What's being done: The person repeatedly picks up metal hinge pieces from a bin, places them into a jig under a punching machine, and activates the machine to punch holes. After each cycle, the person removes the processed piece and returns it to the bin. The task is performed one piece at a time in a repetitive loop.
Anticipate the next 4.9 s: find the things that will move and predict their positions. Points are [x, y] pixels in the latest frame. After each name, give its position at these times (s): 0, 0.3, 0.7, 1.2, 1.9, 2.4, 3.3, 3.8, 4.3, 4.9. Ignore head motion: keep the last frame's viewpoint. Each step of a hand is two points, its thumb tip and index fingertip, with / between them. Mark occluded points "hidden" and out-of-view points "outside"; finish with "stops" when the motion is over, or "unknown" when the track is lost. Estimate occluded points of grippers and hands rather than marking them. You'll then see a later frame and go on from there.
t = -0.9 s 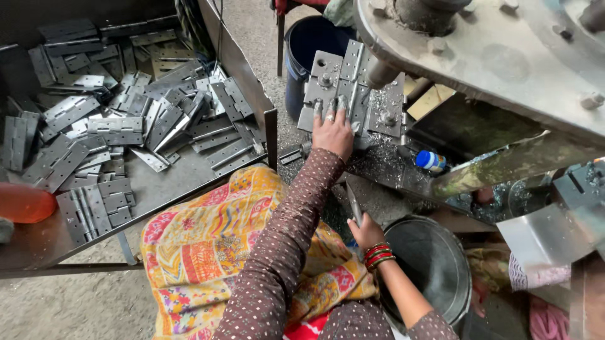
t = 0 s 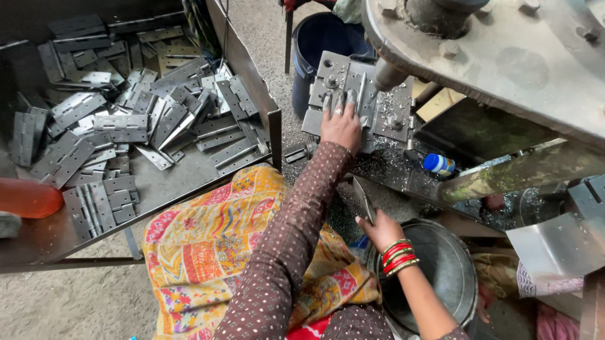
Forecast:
steel hinge: [359, 98] [359, 99] [360, 90] [362, 96] [362, 117] [341, 131] [355, 125] [355, 125] [355, 115] [362, 98]
metal machine lever handle: [366, 203] [355, 212] [361, 209] [365, 207] [362, 204] [363, 206] [363, 205] [351, 211] [352, 214] [357, 211]
left hand: [354, 125]/[351, 121] [353, 126]/[351, 117] [351, 111]/[350, 107] [354, 122]/[353, 121] [359, 144]/[359, 140] [345, 154]/[329, 131] [351, 143]/[345, 132] [348, 145]/[344, 133] [351, 131]/[348, 122] [357, 120]/[355, 112]
right hand: [361, 224]/[374, 229] [346, 223]/[357, 226] [356, 224]/[367, 229] [359, 225]/[371, 229] [356, 221]/[366, 225] [355, 222]/[366, 225] [356, 221]/[368, 226] [345, 223]/[354, 222] [349, 225]/[359, 227] [351, 221]/[361, 225]

